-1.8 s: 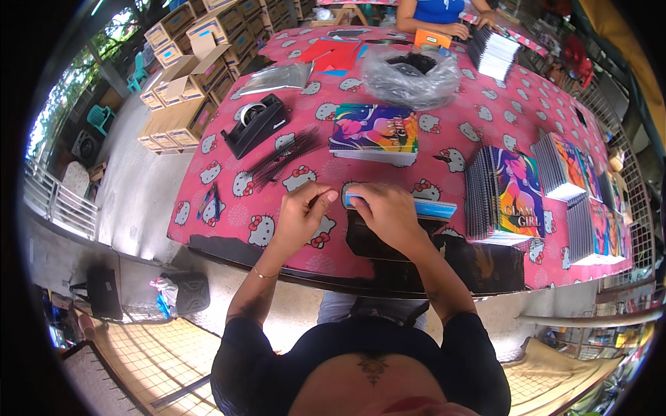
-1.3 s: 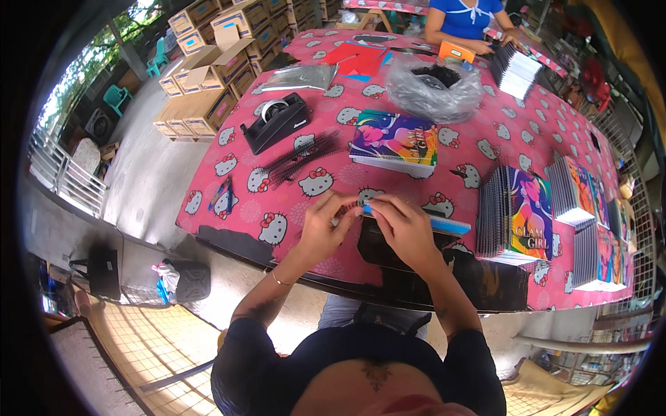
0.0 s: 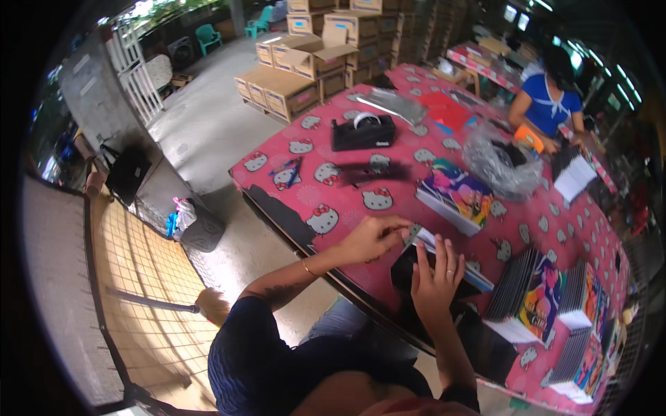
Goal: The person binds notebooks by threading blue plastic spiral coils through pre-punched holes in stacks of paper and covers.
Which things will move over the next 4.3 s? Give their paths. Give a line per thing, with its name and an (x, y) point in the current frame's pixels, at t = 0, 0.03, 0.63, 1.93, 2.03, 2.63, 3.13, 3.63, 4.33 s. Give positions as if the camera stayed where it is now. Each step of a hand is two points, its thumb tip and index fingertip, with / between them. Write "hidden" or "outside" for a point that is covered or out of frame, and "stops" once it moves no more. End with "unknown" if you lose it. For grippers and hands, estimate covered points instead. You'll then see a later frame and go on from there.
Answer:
Glam Girl notebook: (450, 260) (452, 260) (455, 262) (458, 265) (456, 263) (455, 268) (457, 270) (459, 271) (441, 255)
black spiral coil: (396, 229) (396, 230) (397, 241) (413, 230) (410, 227) (410, 225) (418, 228) (428, 238) (428, 236)
left hand: (404, 241)/(409, 229) (403, 244)/(409, 229) (408, 251)/(410, 241) (425, 242)/(423, 230) (425, 245)/(423, 226) (419, 283)/(430, 240) (429, 279)/(451, 246) (440, 272)/(460, 235) (443, 275)/(463, 238)
right hand: (420, 266)/(425, 245) (419, 268)/(423, 248) (422, 265)/(424, 251) (436, 248)/(438, 237) (437, 251)/(439, 241) (452, 269)/(455, 260) (458, 267)/(460, 259) (472, 282)/(500, 261) (453, 272)/(464, 264)

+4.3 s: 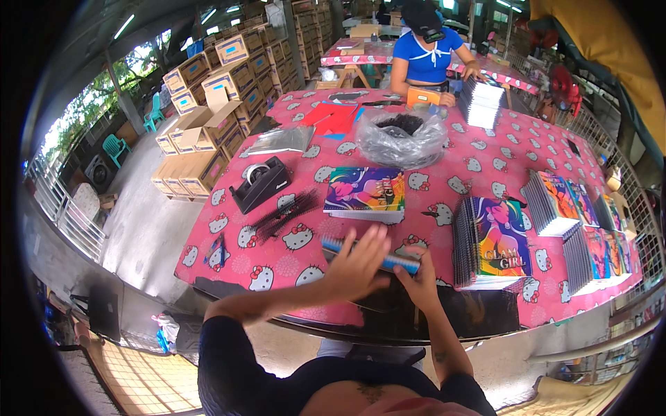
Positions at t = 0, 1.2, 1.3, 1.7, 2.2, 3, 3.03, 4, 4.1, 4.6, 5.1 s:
Glam Girl notebook: (373, 257) (363, 249) (365, 248) (365, 247) (365, 247) (370, 246) (383, 242) (505, 235) stops
Glam Girl notebook: (365, 189) (365, 189) (365, 189) (365, 189) (365, 189) (365, 189) (365, 189) (365, 189) (365, 189) (370, 188) (412, 228)
black spiral coil: (349, 248) (364, 242) (367, 242) (368, 241) (368, 242) (375, 242) (380, 242) (477, 240) (477, 239) (479, 232) (479, 232)
left hand: (385, 273)/(382, 232) (401, 279)/(396, 234) (403, 284)/(398, 239) (399, 286)/(395, 243) (396, 255)/(397, 250) (383, 246)/(390, 238) (383, 232)/(387, 224) (504, 194)/(481, 207) (504, 194)/(481, 208) (365, 211)/(369, 194) (394, 217)/(406, 200)
right hand: (395, 265)/(402, 252) (388, 266)/(386, 255) (389, 266)/(387, 254) (388, 264)/(388, 251) (406, 264)/(405, 253) (393, 271)/(406, 250) (390, 278)/(408, 252) (488, 254)/(497, 240) (489, 252)/(494, 241) (456, 266)/(462, 256) (422, 248)/(436, 228)

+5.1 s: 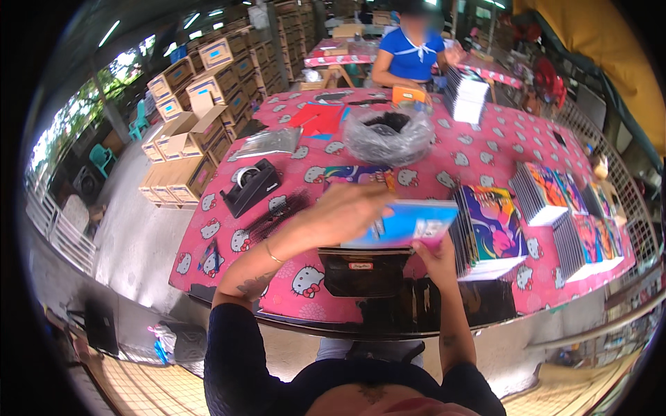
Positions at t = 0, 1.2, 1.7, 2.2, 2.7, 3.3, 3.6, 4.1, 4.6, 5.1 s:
Glam Girl notebook: (401, 224) (370, 248) (380, 253) stops
black spiral coil: hidden hidden hidden hidden (282, 219) (280, 236) (308, 250) (312, 249) (318, 241) (324, 237)
left hand: (383, 214)/(394, 197) (358, 262)/(349, 229) (289, 218)/(285, 210) (287, 214)/(284, 205) (299, 226)/(295, 219) (296, 239)/(291, 224) (325, 244)/(321, 225) (327, 244)/(325, 237) (358, 264)/(338, 228) (359, 254)/(342, 217)
right hand: (413, 243)/(425, 222) (394, 262)/(403, 237) (409, 256)/(412, 249) (407, 256)/(410, 249) (408, 257)/(410, 250) (399, 254)/(420, 231) (344, 246)/(345, 237) (344, 247)/(344, 241) (356, 246)/(354, 239) (385, 256)/(379, 243)

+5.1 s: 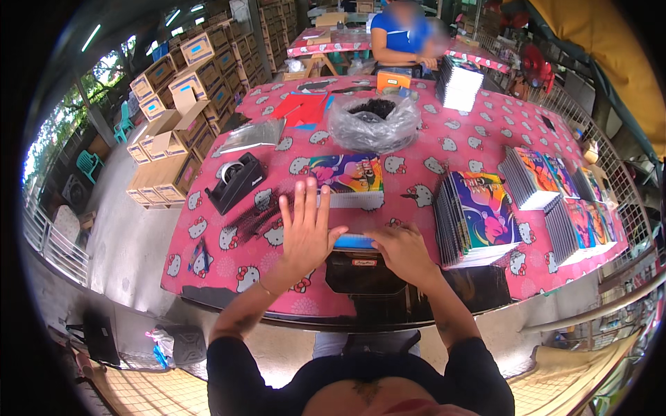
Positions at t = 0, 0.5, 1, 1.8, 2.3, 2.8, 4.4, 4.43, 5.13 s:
Glam Girl notebook: (369, 242) (368, 241) (374, 244) (359, 238) (353, 237) (353, 237) (482, 208) stops
Glam Girl notebook: (346, 174) (346, 174) (346, 174) (346, 174) (346, 174) (346, 174) (343, 175) (340, 174) (390, 223)
black spiral coil: (312, 230) (327, 229) (341, 236) (336, 228) (352, 230) (356, 231) (459, 211) stops
left hand: (349, 246)/(330, 208) (360, 257)/(354, 215) (372, 256)/(369, 215) (389, 256)/(384, 214) (392, 267)/(387, 228) (386, 240)/(382, 236) (357, 193)/(364, 173) (349, 197)/(356, 179) (389, 234)/(410, 216)
right hand: (376, 246)/(369, 233) (376, 246)/(368, 232) (395, 252)/(402, 226) (393, 252)/(390, 241) (390, 250)/(390, 241) (403, 244)/(399, 237) (538, 268)/(547, 252) (535, 269)/(543, 252) (394, 254)/(396, 241)

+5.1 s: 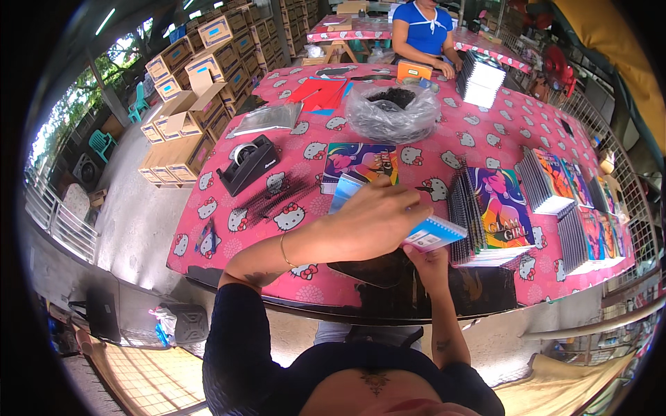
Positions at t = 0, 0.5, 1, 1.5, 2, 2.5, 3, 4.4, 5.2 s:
Glam Girl notebook: (404, 215) (376, 229) (380, 235) (383, 234) (382, 234) (383, 234) (383, 235) (383, 237) (388, 240)
black spiral coil: hidden hidden (290, 187) (310, 233) (312, 229) (311, 230) (318, 224) (325, 222) (332, 229)
left hand: (402, 227)/(425, 209) (326, 223)/(328, 208) (304, 197)/(303, 183) (323, 230)/(322, 220) (327, 222)/(324, 224) (326, 223)/(319, 231) (330, 223)/(323, 220) (346, 230)/(344, 209) (368, 263)/(361, 224)
right hand: (405, 247)/(409, 233) (398, 246)/(407, 226) (373, 242)/(378, 216) (349, 228)/(350, 221) (349, 229)/(350, 223) (350, 227)/(350, 222) (350, 229)/(350, 225) (365, 229)/(366, 225) (399, 242)/(392, 230)

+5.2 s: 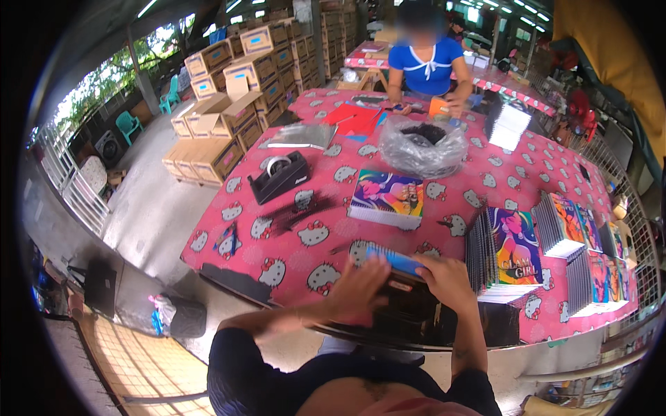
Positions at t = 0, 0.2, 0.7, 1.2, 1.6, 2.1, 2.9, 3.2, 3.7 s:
Glam Girl notebook: (410, 266) (403, 265) (405, 264) (398, 260) (400, 267) (400, 265) (394, 263) stops
black spiral coil: (355, 251) (358, 250) (363, 244) (373, 245) (373, 249) (375, 247) (387, 253) (388, 250) (392, 254)
left hand: (385, 287)/(384, 249) (390, 272)/(391, 236) (399, 280)/(402, 242) (407, 277)/(407, 235) (398, 266)/(395, 256) (400, 269)/(397, 258) (401, 280)/(399, 237) (404, 284)/(404, 242) (415, 288)/(409, 244)
right hand: (417, 270)/(413, 258) (416, 270)/(411, 259) (412, 275)/(413, 248) (418, 271)/(427, 256) (417, 273)/(422, 267) (416, 274)/(421, 267) (415, 273)/(420, 262) (418, 276)/(420, 262) (416, 278)/(417, 270)

